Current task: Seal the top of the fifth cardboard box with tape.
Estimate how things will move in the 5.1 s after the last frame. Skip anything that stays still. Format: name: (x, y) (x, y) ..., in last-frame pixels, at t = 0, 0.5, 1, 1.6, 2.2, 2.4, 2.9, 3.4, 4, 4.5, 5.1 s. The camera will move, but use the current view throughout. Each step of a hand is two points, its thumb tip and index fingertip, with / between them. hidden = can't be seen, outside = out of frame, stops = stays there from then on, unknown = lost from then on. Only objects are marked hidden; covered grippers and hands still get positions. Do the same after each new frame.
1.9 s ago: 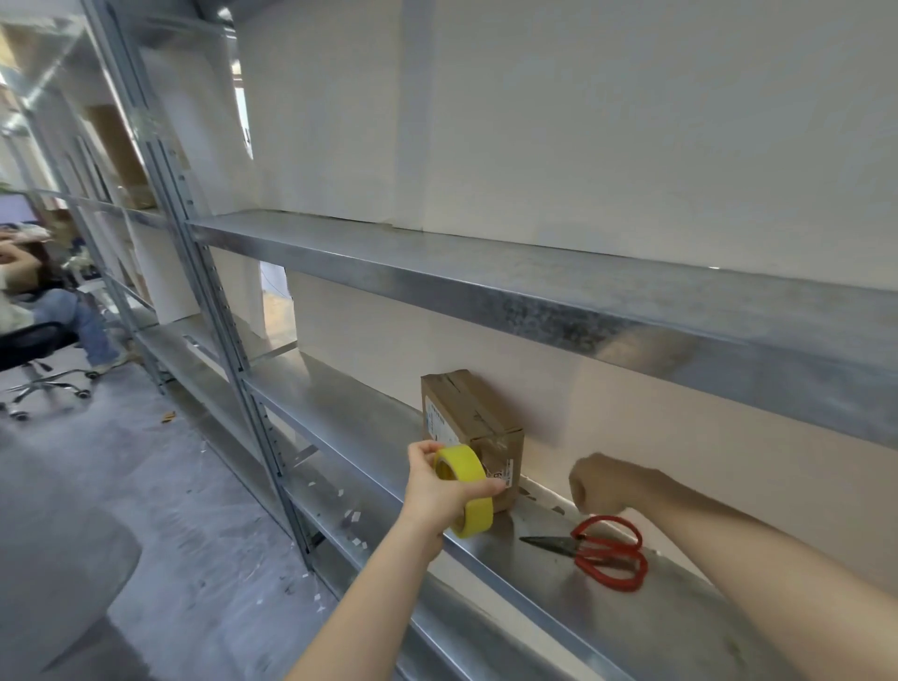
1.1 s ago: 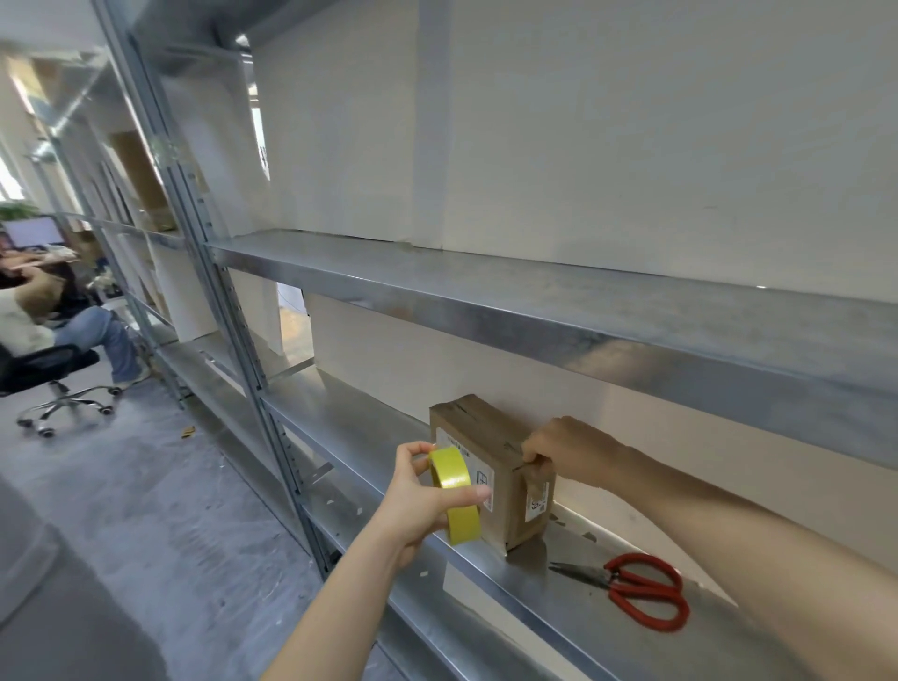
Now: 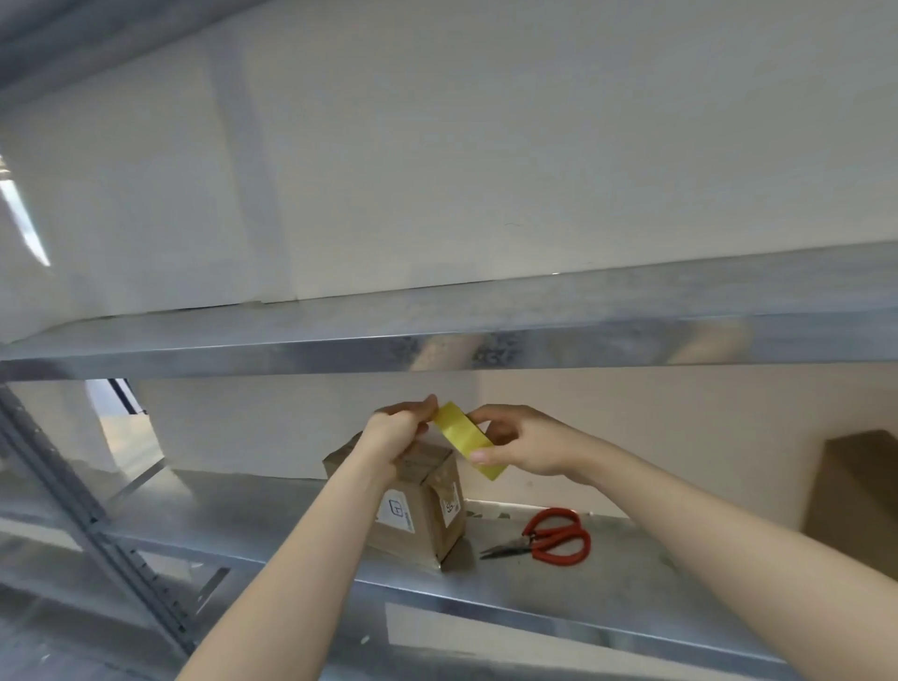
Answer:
small cardboard box with white label: (414, 498) (414, 498) (414, 498) (414, 498) (414, 498) (414, 498) (414, 498) (414, 498) (401, 508) (384, 510) (376, 506)
yellow tape roll: (467, 441) (470, 447) (472, 517) (419, 558) (382, 549) (368, 547) (362, 550) (366, 550) (359, 553) (370, 561) (376, 558)
left hand: (441, 398)/(437, 410) (439, 398)/(437, 411) (439, 398)/(434, 413) (443, 418)/(432, 425) (463, 418)/(452, 424) (461, 420)/(448, 426) (467, 435)/(456, 437) (461, 431)/(462, 426) (467, 453)/(443, 459) (442, 458)/(433, 464) (433, 454)/(438, 451)
right hand: (470, 453)/(457, 426) (466, 455)/(467, 445) (449, 496)/(456, 499) (433, 493)/(425, 536) (402, 507)/(389, 530) (393, 508)/(379, 531) (389, 516)/(370, 538) (390, 517)/(376, 538) (385, 518)/(373, 540) (395, 517)/(380, 536) (401, 514)/(385, 529)

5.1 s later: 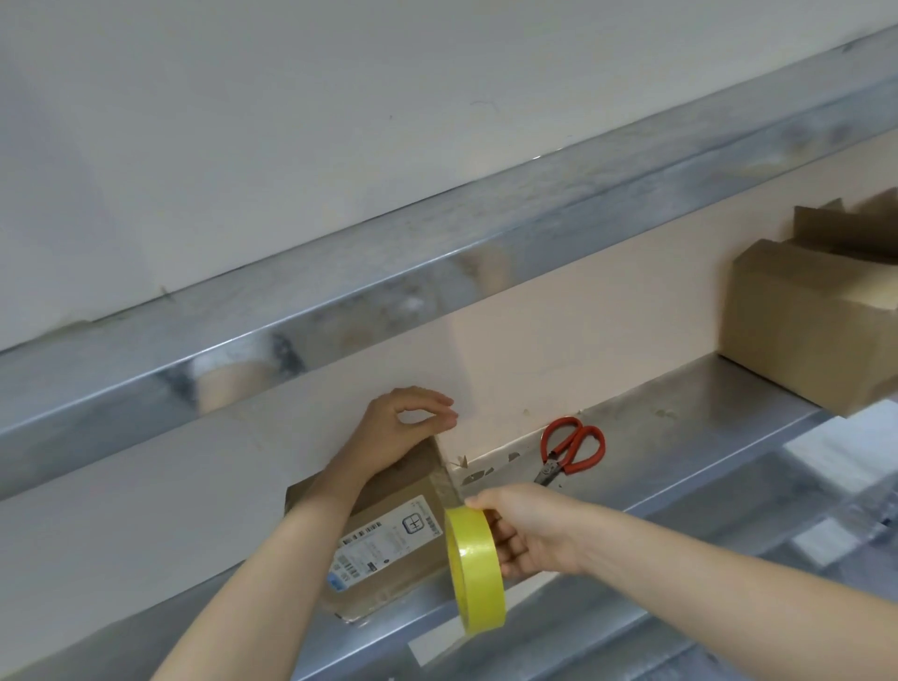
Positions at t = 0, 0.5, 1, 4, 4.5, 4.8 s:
small cardboard box with white label: (382, 528) (381, 545) (400, 527) (441, 500) stops
yellow tape roll: (474, 569) (459, 579) (507, 560) (455, 600) (429, 578) (412, 585)
red-handled scissors: (567, 451) (567, 451) (567, 451) (527, 502) (566, 506) (596, 474)
left hand: (452, 423)/(456, 417) (464, 457)/(448, 455) (348, 469)/(350, 522) (490, 597)/(445, 525) (464, 573)/(420, 519) (445, 572)/(389, 529)
right hand: (466, 505)/(466, 530) (444, 506)/(451, 539) (474, 497)/(486, 527) (454, 524)/(539, 504) (570, 512)/(588, 490) (585, 454)/(586, 456)

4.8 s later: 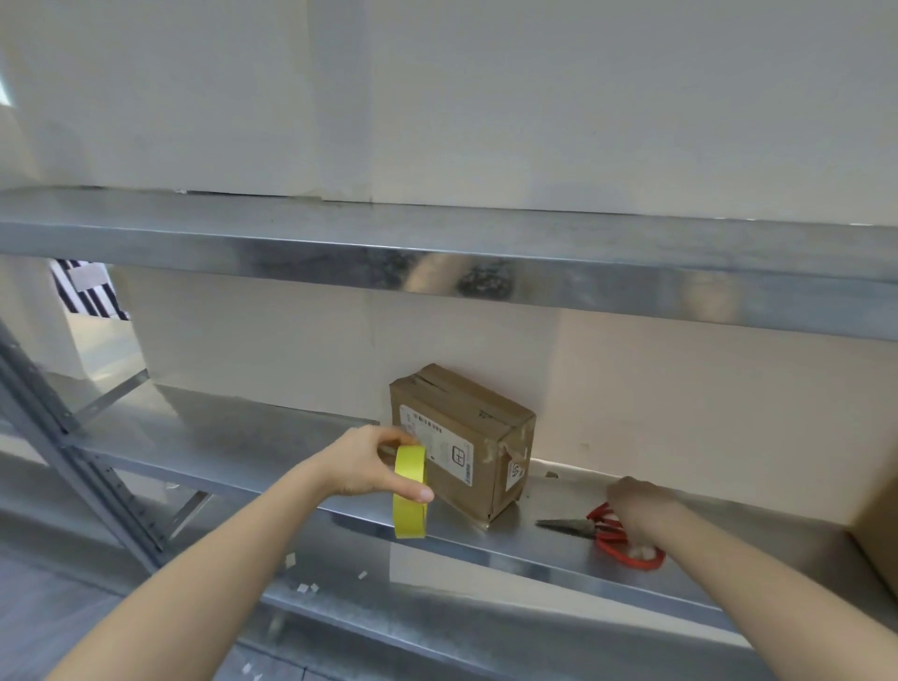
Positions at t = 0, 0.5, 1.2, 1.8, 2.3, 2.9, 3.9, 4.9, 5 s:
small cardboard box with white label: (463, 442) (463, 442) (461, 433) (471, 447) (478, 456) stops
yellow tape roll: (410, 491) (404, 478) (399, 470) (375, 462) (384, 369) (406, 337) (342, 392) (418, 460) (415, 455)
left hand: (434, 496)/(419, 448) (433, 475)/(407, 437) (420, 467)/(399, 424) (395, 460)/(384, 421) (389, 363)/(379, 348) (379, 320)/(390, 313) (397, 347)/(395, 354) (423, 396)/(417, 404) (430, 406)/(429, 404)
right hand: (615, 512)/(616, 516) (495, 449)/(489, 437) (501, 428)/(494, 391) (532, 450)/(512, 410) (385, 410)/(395, 394) (413, 344)/(419, 344) (341, 376)/(339, 408) (412, 443)/(423, 487) (410, 440)/(417, 483)

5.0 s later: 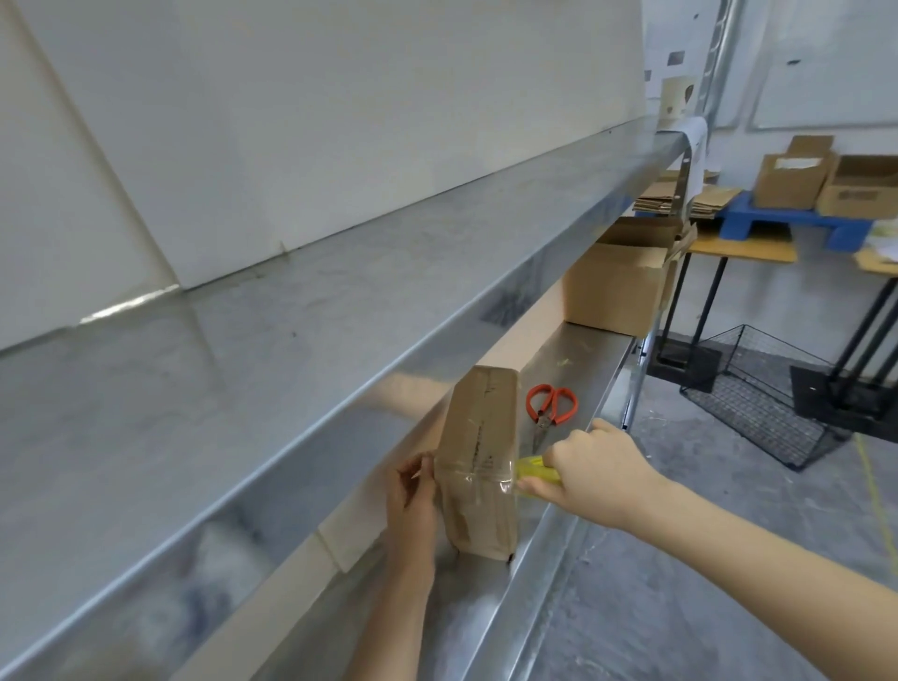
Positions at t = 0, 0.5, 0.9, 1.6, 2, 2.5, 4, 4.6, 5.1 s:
small cardboard box with white label: (477, 461) (480, 457) (474, 457) (480, 454) (478, 447) (478, 447) (477, 412) stops
yellow tape roll: (536, 472) (536, 470) (536, 478) (539, 479) (535, 480) (542, 487) (552, 490) (552, 461) (537, 455)
left hand: (427, 461)/(427, 460) (440, 477)/(442, 460) (437, 481)/(435, 450) (446, 472)/(439, 458) (477, 467)/(482, 459) (480, 464)/(495, 446) (606, 475)/(518, 464) (560, 433)/(517, 428) (556, 425)/(501, 421)
right hand: (511, 473)/(575, 476) (510, 470)/(574, 469) (511, 474)/(573, 475) (515, 473)/(567, 469) (512, 475)/(573, 472) (513, 480)/(580, 479) (512, 462)/(511, 454) (472, 412)/(492, 395) (523, 389)/(532, 400)

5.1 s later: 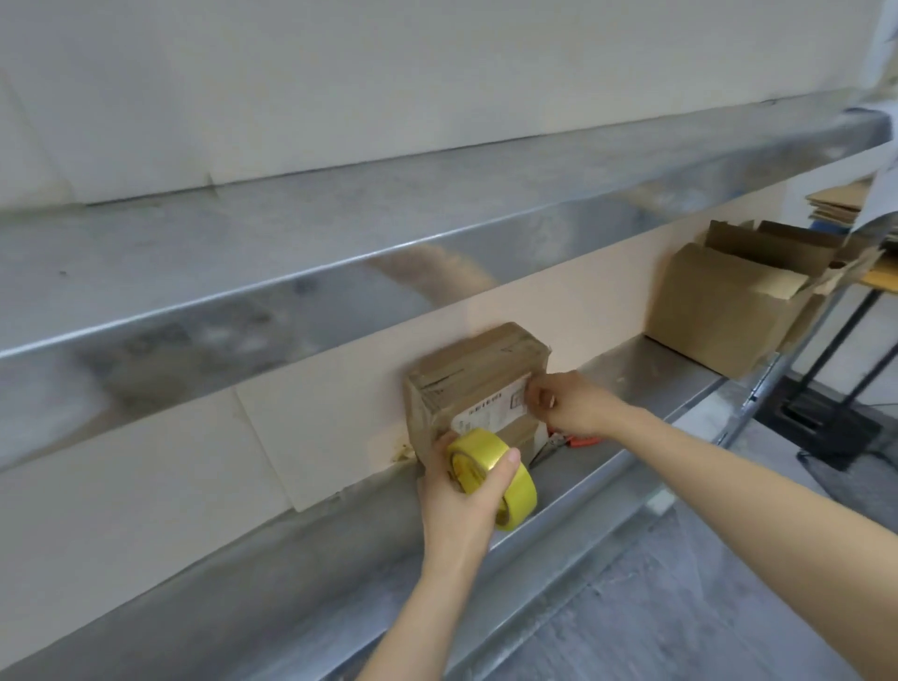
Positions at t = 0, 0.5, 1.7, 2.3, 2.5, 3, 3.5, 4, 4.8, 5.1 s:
small cardboard box with white label: (474, 393) (474, 393) (474, 393) (474, 393) (474, 393) (474, 393) (474, 393) (474, 393) (470, 433) (474, 431)
yellow tape roll: (492, 479) (488, 473) (479, 497) (499, 523) (430, 530) (303, 549) (297, 556) (307, 552) stops
red-handled scissors: (568, 441) (569, 438) (491, 453) (508, 420) (507, 431) (495, 522) (433, 558) (421, 557) (428, 553) (428, 553)
left hand: (520, 455)/(475, 427) (518, 460)/(471, 428) (530, 488)/(477, 450) (549, 523)/(501, 455) (479, 544)/(446, 464) (357, 578)/(328, 486) (318, 498)/(313, 502) (318, 487)/(313, 497) (317, 500)/(327, 485) (309, 483)/(322, 470)
right hand: (530, 399)/(538, 414) (568, 444)/(569, 434) (489, 451)/(518, 449) (491, 414)/(506, 379) (460, 452)/(528, 440) (459, 557)/(500, 530) (426, 562)/(447, 556) (417, 533)/(430, 516) (421, 403)/(420, 375) (417, 419)/(411, 415)

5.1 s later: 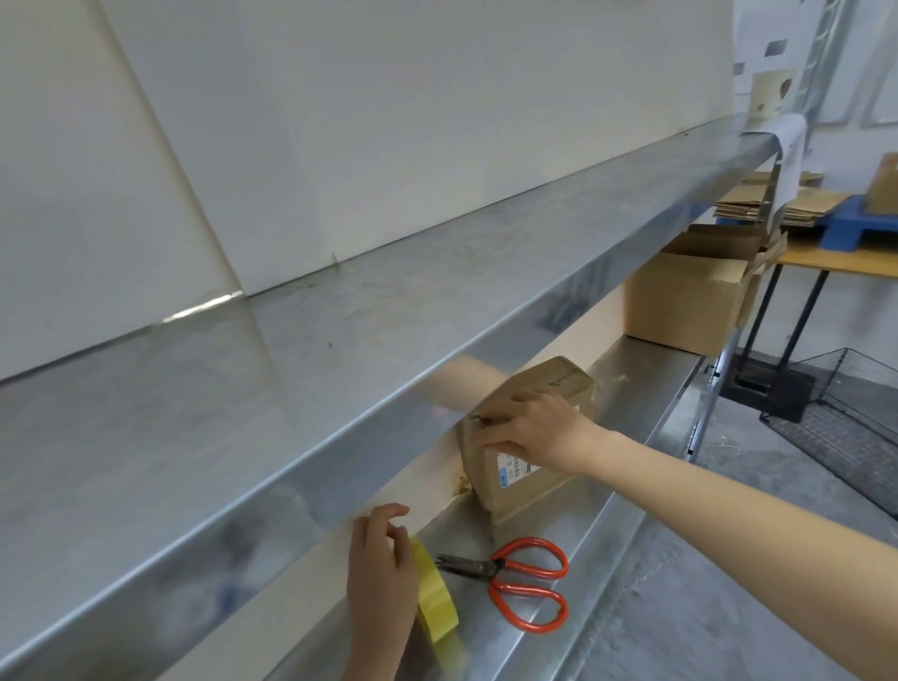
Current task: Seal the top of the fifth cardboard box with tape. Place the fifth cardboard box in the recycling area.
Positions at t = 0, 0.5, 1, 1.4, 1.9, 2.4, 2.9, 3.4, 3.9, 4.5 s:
small cardboard box with white label: (526, 447) (543, 427) (554, 418) (562, 412) (576, 425) (612, 455) (605, 460) (639, 423) (773, 341) (782, 291)
left hand: (396, 531)/(409, 513) (517, 470)/(481, 427) (504, 448)/(494, 439) (503, 436)/(484, 399) (486, 397)/(484, 418) (519, 496)/(497, 438) (477, 483)/(459, 442) (526, 429)/(465, 394) (655, 350)/(595, 336) (686, 302)/(628, 299)
right hand: (488, 443)/(479, 441) (488, 451)/(475, 439) (554, 382)/(562, 365) (546, 388)/(583, 379) (562, 387)/(585, 371) (616, 420)/(622, 420) (600, 422)/(642, 403) (685, 407)/(684, 431) (752, 340)/(745, 350) (724, 320)/(723, 314)

